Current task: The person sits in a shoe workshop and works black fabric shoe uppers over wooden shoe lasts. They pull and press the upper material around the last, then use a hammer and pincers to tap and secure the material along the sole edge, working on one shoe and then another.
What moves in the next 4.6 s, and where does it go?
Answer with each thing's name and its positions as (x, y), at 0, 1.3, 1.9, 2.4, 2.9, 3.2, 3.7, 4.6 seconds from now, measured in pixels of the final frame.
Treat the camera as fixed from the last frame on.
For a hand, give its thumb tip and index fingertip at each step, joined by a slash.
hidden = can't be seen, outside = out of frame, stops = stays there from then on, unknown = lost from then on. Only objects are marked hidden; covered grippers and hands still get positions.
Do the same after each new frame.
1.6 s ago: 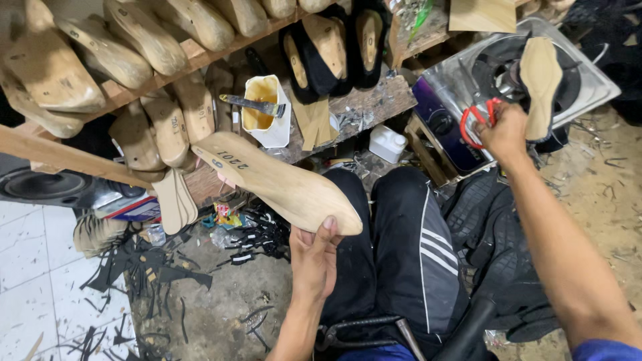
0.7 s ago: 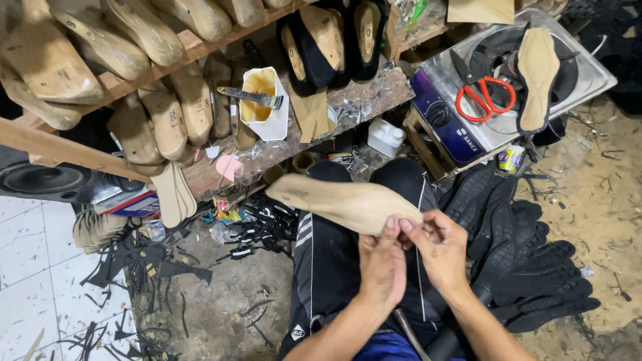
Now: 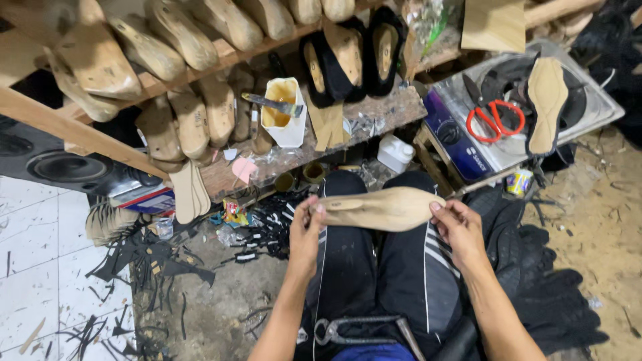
wooden shoe last: (379, 210) (405, 244) stops
stack of black shoe uppers: hidden outside outside outside outside (395, 74) (394, 142) (347, 167)
left hand: (320, 214)/(316, 203) outside unknown
right hand: (434, 206)/(439, 215) (413, 231)/(421, 220) (411, 232)/(417, 223) (411, 231)/(417, 221) (415, 224)/(420, 214) (430, 229)/(453, 177) (413, 230)/(428, 182) (397, 241)/(414, 193)

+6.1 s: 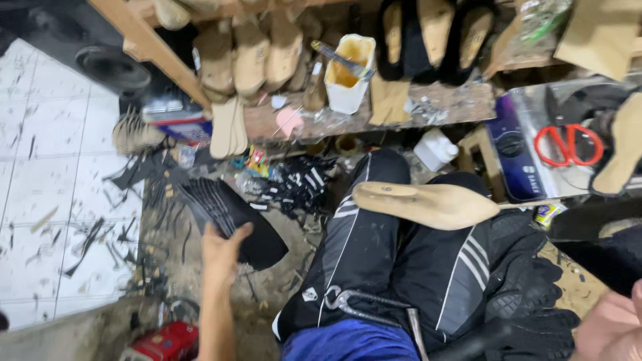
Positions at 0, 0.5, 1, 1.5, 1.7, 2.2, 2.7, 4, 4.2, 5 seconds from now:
wooden shoe last: (425, 205) (425, 205) (425, 205) (425, 205) (425, 205) (425, 205) (425, 205) (425, 205) (428, 201) (439, 221)
stack of black shoe uppers: (233, 221) (268, 256) (275, 259) stops
single black fabric shoe upper: (602, 256) (605, 218) (441, 158) (458, 199) (451, 200) (460, 194) (471, 201) (423, 207) (424, 208) (430, 229)
left hand: (248, 226)/(228, 212) (296, 260)/(277, 249) (416, 257)/(417, 226) (387, 208)/(385, 171) (381, 198)/(382, 162) (408, 222)/(401, 184) (419, 229)/(419, 199) (340, 199)/(347, 193) (342, 198)/(350, 185) (358, 222)/(363, 203)
right hand: outside/(622, 267) (585, 276)/(608, 270) (426, 259)/(437, 245) (574, 201)/(539, 187) (550, 195)/(538, 190) (534, 213)/(529, 203) (532, 228)/(530, 212) (488, 213)/(493, 221) (490, 215)/(493, 222) (508, 235)/(507, 236)

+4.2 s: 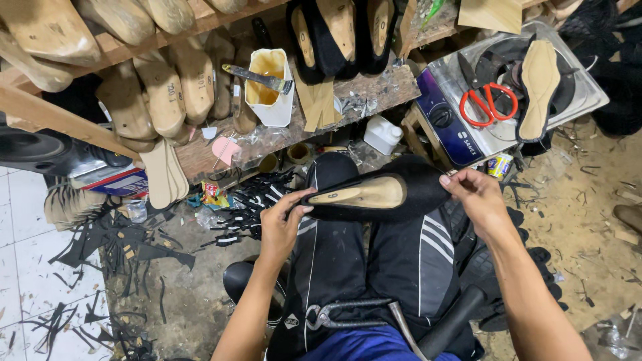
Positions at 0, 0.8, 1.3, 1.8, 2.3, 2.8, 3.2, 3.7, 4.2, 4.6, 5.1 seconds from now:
wooden shoe last: (369, 193) (386, 207) (398, 227) (405, 231) (404, 225) (403, 226) (384, 221) (377, 220) (405, 254) (373, 244) (371, 244)
single black fabric shoe upper: (383, 191) (395, 208) (418, 213) (415, 214) (415, 213) (413, 218) (389, 223) (380, 228) (383, 223) (368, 228) (366, 233)
left hand: (304, 205)/(308, 189) (325, 223)/(324, 204) (352, 238)/(357, 218) (364, 253)/(365, 230) (365, 248)/(363, 224) (359, 251)/(358, 227) (320, 241)/(319, 217) (432, 256)/(449, 217) (391, 201)/(381, 165) (377, 214)/(367, 186) (373, 218)/(363, 188)
right hand: (444, 179)/(448, 184) (465, 192)/(464, 193) (483, 209)/(481, 209) (480, 209)/(480, 208) (479, 207)/(480, 208) (477, 206)/(479, 209) (463, 216)/(465, 217) (470, 220)/(472, 225) (417, 213)/(420, 189) (384, 222)/(383, 194) (382, 227)/(382, 199)

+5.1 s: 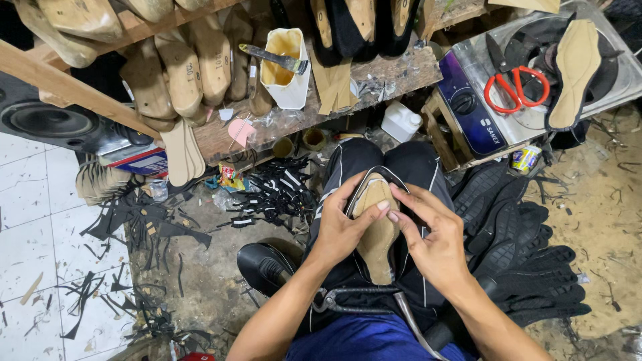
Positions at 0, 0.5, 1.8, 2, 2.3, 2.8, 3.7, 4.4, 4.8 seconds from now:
wooden shoe last: (376, 227) (372, 207) (349, 139) (364, 150) (385, 161) (393, 180) (371, 170) (373, 172) (384, 223)
single black fabric shoe upper: (377, 221) (376, 200) (353, 135) (368, 147) (380, 155) (391, 172) (381, 155) (380, 158) (387, 217)
metal pincers: (352, 300) (352, 300) (412, 231) (424, 217) (439, 187) (446, 185) (393, 174) (394, 190) (449, 213)
left hand: (385, 206)/(376, 175) (378, 191)/(367, 154) (355, 120)/(342, 83) (373, 142)/(362, 101) (392, 167)/(395, 129) (402, 182)/(410, 145) (376, 162)/(383, 122) (375, 142)/(388, 118) (388, 172)/(392, 127)
right hand: (394, 216)/(396, 187) (396, 238)/(404, 226) (468, 346)/(427, 329) (433, 261)/(413, 237) (437, 215)/(425, 198) (440, 215)/(447, 188) (387, 201)/(406, 192) (396, 209)/(408, 200) (436, 228)/(436, 220)

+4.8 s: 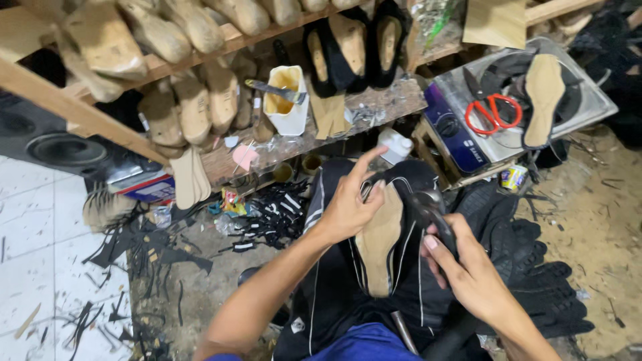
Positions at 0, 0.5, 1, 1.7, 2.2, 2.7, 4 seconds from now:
wooden shoe last: (379, 237) (373, 248) (376, 248) (383, 227) (393, 182) (357, 162) (390, 325)
single black fabric shoe upper: (381, 231) (374, 245) (377, 245) (386, 223) (377, 172) (359, 176) (388, 298)
metal pincers: (436, 221) (394, 200) (391, 194) (393, 322) (393, 322) (393, 322) hidden
left hand: (381, 188)/(382, 147) (380, 214)/(382, 188) (383, 212)/(386, 185) (366, 195)/(365, 176) (386, 196)/(366, 161) (342, 158)/(354, 153) (347, 262)/(341, 272)
right hand: (428, 239)/(428, 232) (407, 222)/(412, 220) (407, 215)/(411, 206) (446, 252)/(432, 233) (434, 232)/(436, 197) (432, 212)/(417, 188) (425, 266)/(433, 266)

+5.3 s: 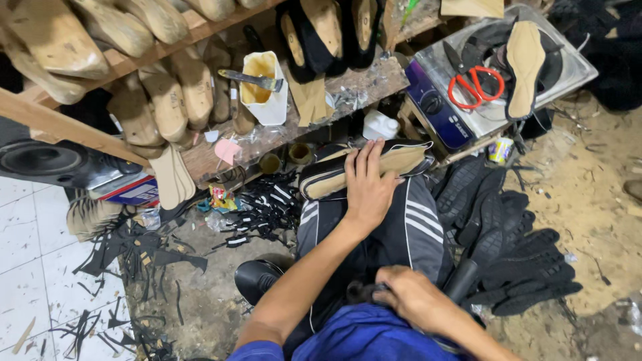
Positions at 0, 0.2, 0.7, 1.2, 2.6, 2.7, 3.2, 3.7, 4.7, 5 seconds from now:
wooden shoe last: (366, 169) (367, 173) (364, 178) (368, 172) (374, 172) (379, 157) (355, 171) (360, 162) (371, 169) (369, 164)
single black fabric shoe upper: (366, 164) (367, 168) (366, 178) (370, 170) (374, 165) (377, 152) (354, 163) (364, 169) (369, 160) (368, 157)
metal pincers: (369, 294) (404, 245) (412, 198) (409, 193) (418, 172) (430, 184) (371, 205) (366, 210) (358, 207) (365, 193)
left hand: (402, 178)/(390, 172) (392, 177)/(391, 163) (379, 185)/(382, 162) (377, 181)/(384, 158) (393, 170)/(395, 138) (385, 155)/(377, 120) (322, 188)/(310, 173) (329, 204)/(324, 181) (338, 178)/(332, 160) (341, 192)/(334, 159)
right hand: (374, 295)/(379, 284) (406, 244)/(401, 239) (405, 220)/(396, 208) (401, 203)/(412, 199) (411, 181)/(410, 185) (427, 180)/(418, 181) (368, 223)/(367, 215) (361, 230)/(370, 224) (371, 224)/(373, 210) (363, 206)/(372, 200)

